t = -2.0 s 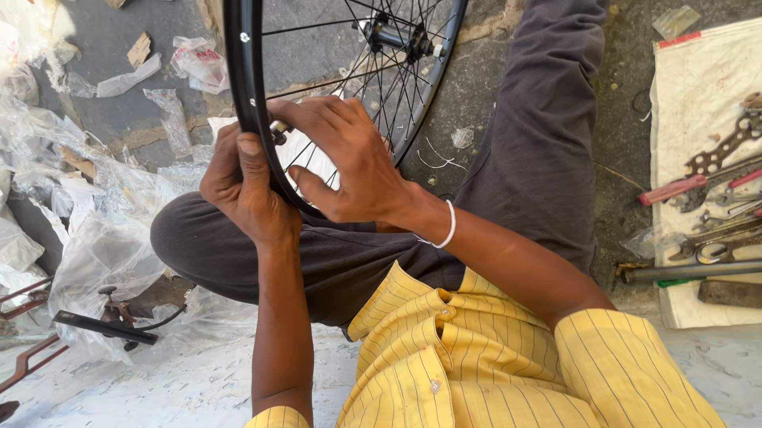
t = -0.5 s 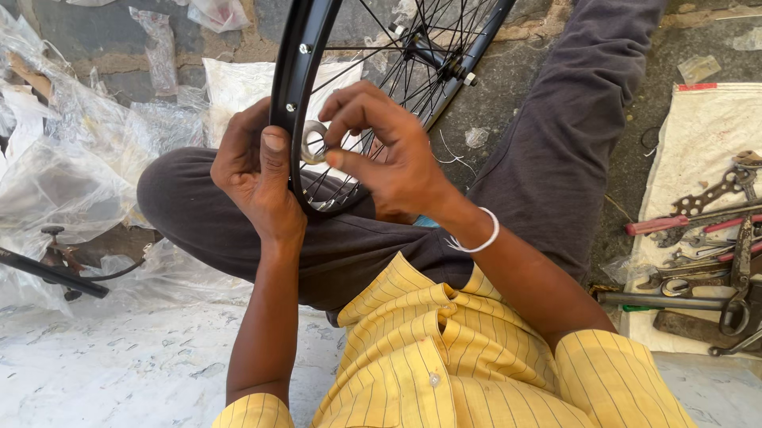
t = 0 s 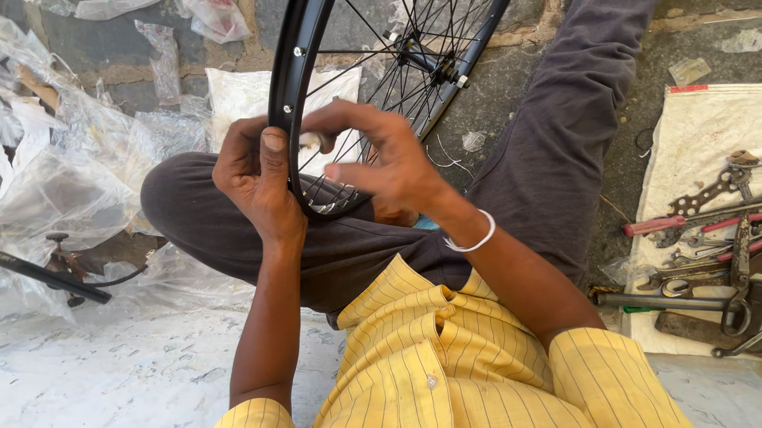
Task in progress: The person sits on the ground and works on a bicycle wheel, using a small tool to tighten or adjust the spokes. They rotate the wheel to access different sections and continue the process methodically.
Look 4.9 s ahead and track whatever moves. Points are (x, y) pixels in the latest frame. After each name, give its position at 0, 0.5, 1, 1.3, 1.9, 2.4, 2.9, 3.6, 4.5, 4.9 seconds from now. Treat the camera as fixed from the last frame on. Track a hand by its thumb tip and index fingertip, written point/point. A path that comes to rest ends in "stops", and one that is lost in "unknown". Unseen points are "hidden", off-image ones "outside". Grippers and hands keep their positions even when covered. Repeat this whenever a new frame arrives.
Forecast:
black spoked bicycle wheel: (414, 59) (415, 61) (408, 52) (425, 47) (425, 48) (420, 50) (423, 46) stops
round metal spoke wrench: (310, 141) (310, 145) (292, 129) (303, 125) (310, 119) (303, 128) (301, 128) (302, 132) (323, 144) (314, 142)
left hand: (275, 134)/(282, 122) (258, 126)/(261, 100) (254, 136)/(245, 106) (269, 131)/(261, 104) (274, 132)/(268, 104) (270, 134)/(263, 106) (270, 134)/(269, 111) (270, 131)/(265, 102) (285, 143)/(305, 162) (280, 146)/(306, 167)
right hand: (312, 176)/(298, 114) (309, 159)/(313, 137) (311, 161)/(289, 108) (302, 139)/(295, 81) (313, 143)/(311, 105) (322, 147)/(303, 116) (305, 139)/(287, 99) (309, 143)/(310, 110) (332, 167)/(318, 125) (322, 137)/(315, 125)

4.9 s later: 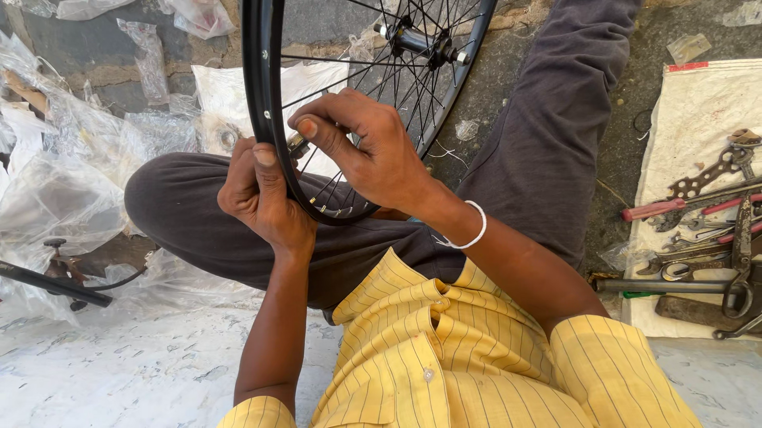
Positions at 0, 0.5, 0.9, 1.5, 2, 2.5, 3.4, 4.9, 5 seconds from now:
black spoked bicycle wheel: (410, 44) (420, 46) (421, 46) (423, 48) (429, 55) (436, 44) (445, 63) (427, 75) (422, 75)
round metal spoke wrench: (299, 143) (314, 145) (311, 141) (314, 137) (319, 140) (315, 127) (322, 131) (333, 161) (327, 158)
left hand: (263, 148)/(292, 168) (273, 142)/(295, 165) (272, 139)/(294, 159) (276, 136)/(290, 133) (259, 125)/(287, 134) (266, 150)/(286, 163) (286, 132)/(302, 122) (298, 158)/(309, 176) (290, 155)/(305, 174)
right hand: (306, 138)/(300, 126) (319, 153)/(328, 128) (324, 158)/(306, 118) (323, 151)/(307, 113) (318, 166)/(321, 134) (322, 179)/(309, 123) (336, 174)/(340, 129) (339, 192)/(331, 142) (335, 178)/(323, 140)

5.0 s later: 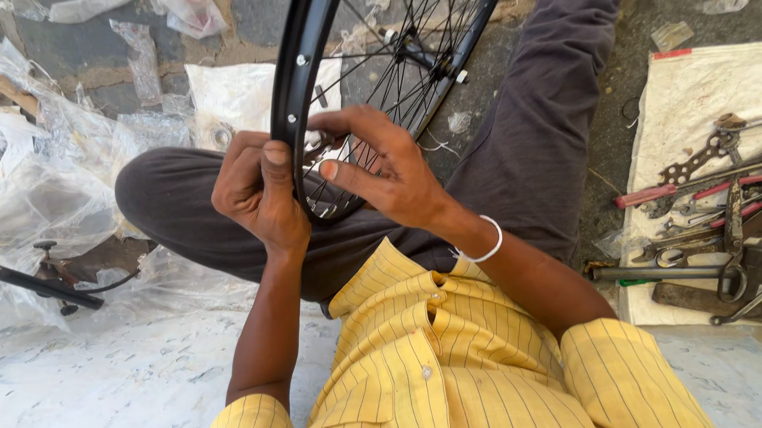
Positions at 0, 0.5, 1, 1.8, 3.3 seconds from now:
black spoked bicycle wheel: (414, 55) (403, 49) (400, 52) (396, 55) (428, 61)
round metal spoke wrench: (317, 145) (300, 143) (293, 142) (296, 149) (298, 128)
left hand: (278, 143)/(295, 164) (254, 131)/(260, 136) (249, 136)/(268, 139) (253, 142)/(266, 143) (262, 129)/(274, 126)
right hand: (326, 166)/(312, 127) (312, 155)/(302, 123) (310, 178)/(295, 128) (301, 164)/(285, 106) (302, 147)/(306, 105)

